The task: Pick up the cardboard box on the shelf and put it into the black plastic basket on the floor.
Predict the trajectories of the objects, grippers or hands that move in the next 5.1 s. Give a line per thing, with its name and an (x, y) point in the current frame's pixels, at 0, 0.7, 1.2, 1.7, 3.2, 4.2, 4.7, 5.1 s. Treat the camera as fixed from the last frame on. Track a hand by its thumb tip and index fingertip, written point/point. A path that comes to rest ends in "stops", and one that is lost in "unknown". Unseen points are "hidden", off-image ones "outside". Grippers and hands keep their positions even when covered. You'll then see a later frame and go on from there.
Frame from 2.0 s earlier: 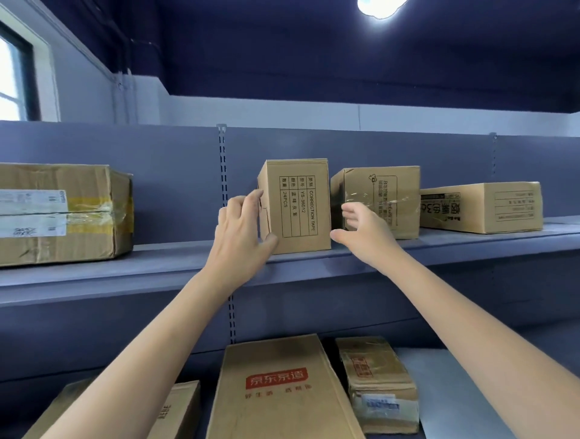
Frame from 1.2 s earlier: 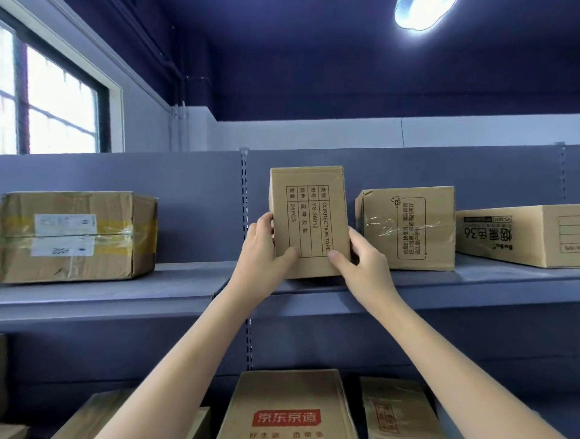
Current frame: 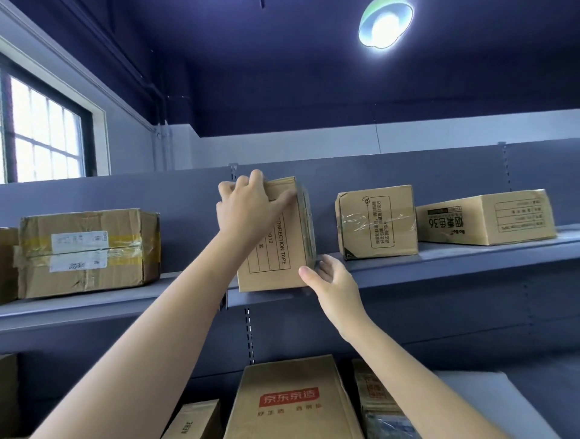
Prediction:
BoBo cardboard box with black print and handwriting: (275, 237) (227, 218) (208, 243) (240, 316) outside outside outside outside
left hand: (292, 184)/(264, 185) (168, 239)/(176, 213) (133, 243)/(135, 234) (147, 307)/(164, 272) outside outside outside outside
right hand: (299, 267)/(309, 251) (243, 277)/(252, 261) (301, 266)/(303, 227) (341, 297)/(316, 278) outside outside outside outside

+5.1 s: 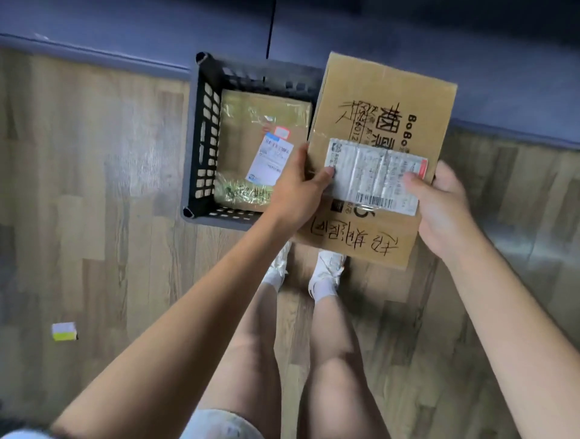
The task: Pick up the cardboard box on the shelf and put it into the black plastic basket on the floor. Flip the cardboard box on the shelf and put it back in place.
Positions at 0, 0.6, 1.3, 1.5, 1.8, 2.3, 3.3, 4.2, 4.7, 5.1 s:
BoBo cardboard box with black print and handwriting: (373, 161) (350, 165) (340, 169) (338, 168) (339, 169) (339, 169) hidden hidden hidden hidden
left hand: (329, 165)/(323, 145) (319, 178)/(314, 170) (312, 176)/(310, 164) (310, 175)/(306, 163) (313, 167)/(310, 157) (348, 125)/(339, 81) unknown
right hand: (402, 176)/(402, 158) (367, 177)/(372, 163) (354, 182)/(356, 171) (346, 178)/(354, 166) (347, 168)/(351, 154) (377, 144)/(391, 81) unknown

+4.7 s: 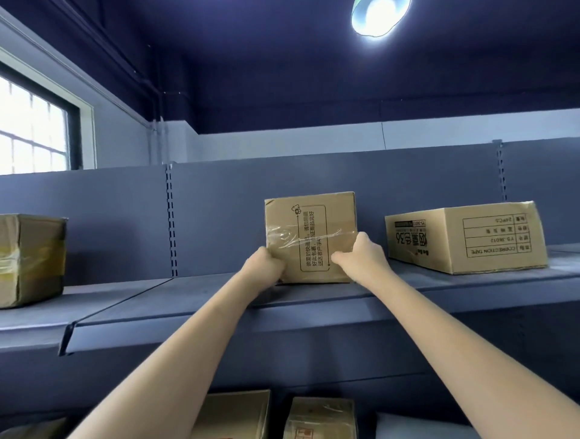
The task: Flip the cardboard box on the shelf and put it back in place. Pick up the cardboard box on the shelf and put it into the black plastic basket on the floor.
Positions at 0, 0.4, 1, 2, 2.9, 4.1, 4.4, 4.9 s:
small dented cardboard box with red lettering: (312, 238) (287, 207) (67, 238) (88, 245) (101, 258) (104, 254) (137, 287) (137, 287)
left hand: (275, 267)/(280, 267) (257, 206)/(242, 175) (60, 169)/(49, 120) (94, 287)/(48, 243) (116, 290)/(68, 225) (121, 268)/(105, 235) (77, 247)/(91, 220) (312, 244)/(325, 220)
right hand: (334, 253)/(347, 244) (325, 172)/(349, 152) (166, 152)/(214, 150) (199, 259)/(220, 235) (182, 280)/(231, 206) (216, 254)/(216, 228) (276, 270)/(265, 243) outside

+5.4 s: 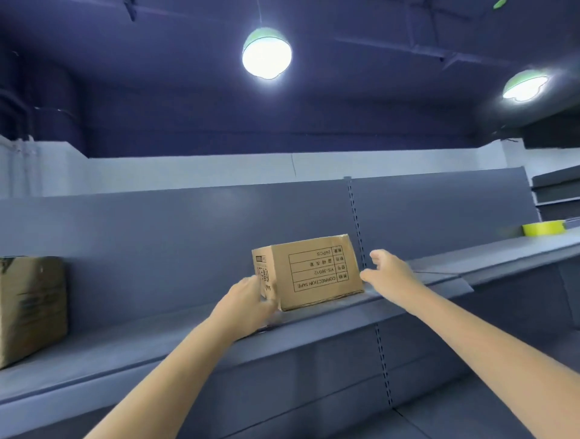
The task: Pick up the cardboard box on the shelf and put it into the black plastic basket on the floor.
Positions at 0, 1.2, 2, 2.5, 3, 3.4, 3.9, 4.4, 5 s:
flat cardboard box with diagonal label and handwriting: (308, 272) (195, 226) (236, 252) (201, 270) (146, 297) (60, 358) outside hidden hidden
left hand: (272, 292)/(266, 288) (116, 207)/(116, 80) (121, 240)/(49, 130) (22, 412)/(42, 306) outside outside unknown
right hand: (363, 270)/(370, 249) (232, 279)/(286, 189) (309, 312)/(301, 265) (289, 306)/(273, 282) (248, 297)/(268, 252) outside unknown

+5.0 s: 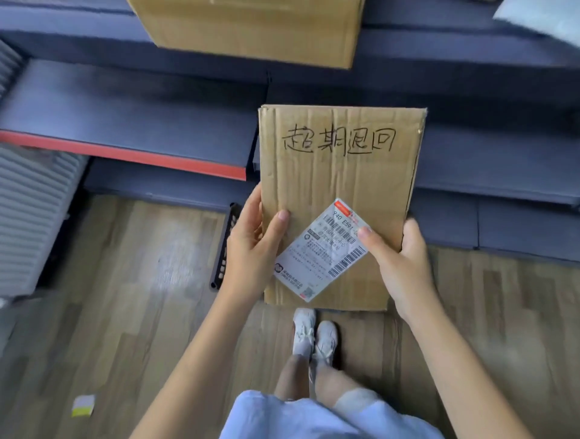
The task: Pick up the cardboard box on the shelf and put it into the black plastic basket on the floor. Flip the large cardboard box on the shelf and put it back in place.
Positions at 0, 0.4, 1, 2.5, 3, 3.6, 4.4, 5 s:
flat cardboard box with diagonal label and handwriting: (337, 207) (317, 243) (317, 252) (311, 257) (310, 259) (310, 259) hidden hidden
left hand: (286, 213)/(281, 180) (288, 249)/(277, 228) (297, 256)/(292, 243) (296, 268)/(293, 255) (292, 266)/(284, 251) (289, 207)/(289, 175) outside unknown
right hand: (357, 230)/(370, 221) (330, 252)/(339, 248) (325, 265)/(330, 256) (319, 265)/(329, 257) (326, 272)/(330, 260) (342, 212)/(351, 183) outside unknown

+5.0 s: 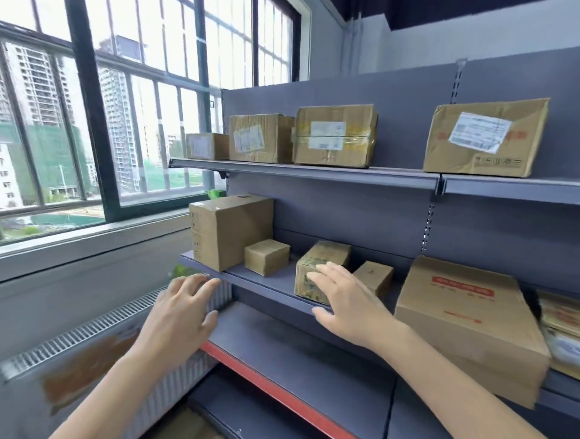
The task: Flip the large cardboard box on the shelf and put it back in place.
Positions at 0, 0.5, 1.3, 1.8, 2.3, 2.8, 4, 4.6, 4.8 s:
large PICO cardboard box: (232, 230) (232, 230) (232, 230) (232, 230) (232, 230) (232, 230) (211, 229) (225, 237) (228, 238)
left hand: (211, 315)/(213, 281) (148, 279)/(151, 251) (134, 242)/(134, 221) (141, 226)/(144, 209) (174, 219)/(177, 205) (198, 204)/(195, 193) (186, 197)/(185, 191) (181, 228)/(186, 235) (183, 228)/(185, 235)
right hand: (310, 301)/(304, 265) (236, 269)/(235, 240) (204, 231)/(206, 211) (187, 221)/(194, 200) (211, 219)/(216, 201) (218, 219)/(227, 202) (196, 226)/(218, 209) (197, 227)/(224, 211) (206, 229)/(232, 214)

